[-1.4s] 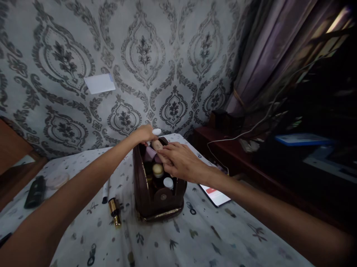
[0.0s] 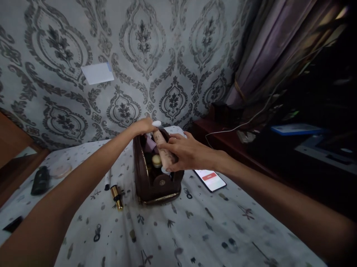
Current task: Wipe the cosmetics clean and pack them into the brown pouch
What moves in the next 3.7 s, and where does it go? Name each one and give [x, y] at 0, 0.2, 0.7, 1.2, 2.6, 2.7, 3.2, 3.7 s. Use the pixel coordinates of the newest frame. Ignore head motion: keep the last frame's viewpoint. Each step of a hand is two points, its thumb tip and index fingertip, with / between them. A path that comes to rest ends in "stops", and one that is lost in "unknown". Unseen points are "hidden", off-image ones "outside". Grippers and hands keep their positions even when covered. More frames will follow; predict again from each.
right hand: [169, 168]/[160, 150] [170, 167]/[160, 153] [169, 172]/[160, 155] [170, 174]/[162, 158] [163, 163]/[158, 156] [160, 164]/[157, 157] [157, 159]/[159, 156] [164, 151]/[158, 145]

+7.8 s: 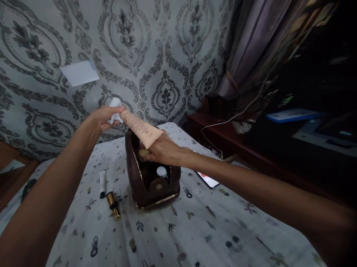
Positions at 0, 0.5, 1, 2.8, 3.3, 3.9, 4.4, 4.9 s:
peach cosmetic tube: hidden hidden [158, 140] [131, 155] [146, 156] [150, 155] [150, 157] [150, 159]
white wipe: hidden hidden [139, 111] [137, 132] [138, 133] [137, 134] [139, 134] [145, 133]
right hand: [146, 156]/[142, 150] [149, 155]/[143, 147] [152, 138]/[151, 133] [149, 145]/[145, 141] [151, 141]/[147, 143] [150, 139]/[146, 142] [156, 137]/[153, 140] [154, 137]/[155, 141]

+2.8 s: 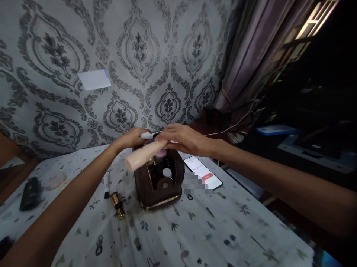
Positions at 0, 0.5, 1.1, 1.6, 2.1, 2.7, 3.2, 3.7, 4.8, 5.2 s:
peach cosmetic tube: [144, 155] [155, 158] [157, 157] [157, 159] [156, 161] [156, 155] [156, 154] [157, 154] [161, 153] [168, 157]
white wipe: [146, 136] [147, 137] [146, 137] [148, 137] [152, 137] [155, 138] [153, 139] [152, 136] [161, 185] [163, 183]
left hand: [147, 142]/[148, 141] [147, 141]/[149, 142] [148, 142]/[148, 143] [150, 141]/[148, 144] [153, 143]/[152, 142] [153, 144]/[152, 142] [152, 143]/[151, 142] [151, 142]/[152, 142] [163, 188]/[163, 179] [169, 190]/[163, 177]
right hand: [162, 147]/[156, 143] [160, 144]/[155, 146] [158, 143]/[153, 145] [162, 141]/[160, 144] [161, 141]/[161, 145] [154, 185]/[158, 184] [154, 187]/[162, 185] [154, 190]/[166, 183] [164, 177]/[173, 180] [169, 168]/[176, 174]

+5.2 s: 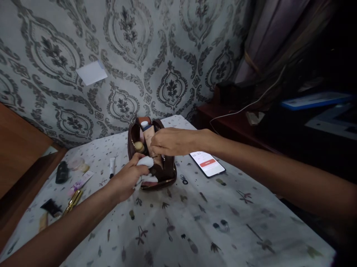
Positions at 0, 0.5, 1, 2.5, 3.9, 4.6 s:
peach cosmetic tube: [152, 142] [149, 143] [146, 142] [150, 141] [151, 131] [157, 139]
white wipe: [146, 166] [149, 166] [149, 165] [147, 159] [153, 149] [152, 149]
left hand: [150, 172]/[148, 161] [152, 171]/[153, 157] [152, 171]/[156, 151] [157, 155]/[154, 144] [160, 146]/[157, 136] [160, 149]/[160, 139]
right hand: [150, 152]/[160, 158] [152, 159]/[160, 161] [157, 159]/[165, 162] [160, 149]/[159, 150] [165, 140]/[154, 142] [163, 145]/[155, 146]

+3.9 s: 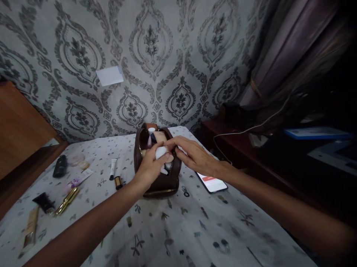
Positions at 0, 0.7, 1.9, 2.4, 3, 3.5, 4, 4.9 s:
peach cosmetic tube: [161, 138] [165, 145] stops
white wipe: [162, 156] [161, 156] [125, 202] [116, 199] [68, 185] [71, 156] [80, 169] [105, 209]
white and purple tube: [80, 179] [80, 179] [80, 179] [80, 179] [80, 179] [80, 179] [79, 175] [112, 206]
left hand: [170, 153]/[167, 143] [169, 157]/[169, 147] [131, 199]/[135, 195] [118, 194]/[122, 185] [73, 180]/[78, 180] [74, 155]/[79, 153] [80, 180]/[77, 178] [114, 208]/[110, 194]
right hand: [177, 149]/[166, 149] [173, 153]/[166, 153] [173, 190]/[160, 189] unknown

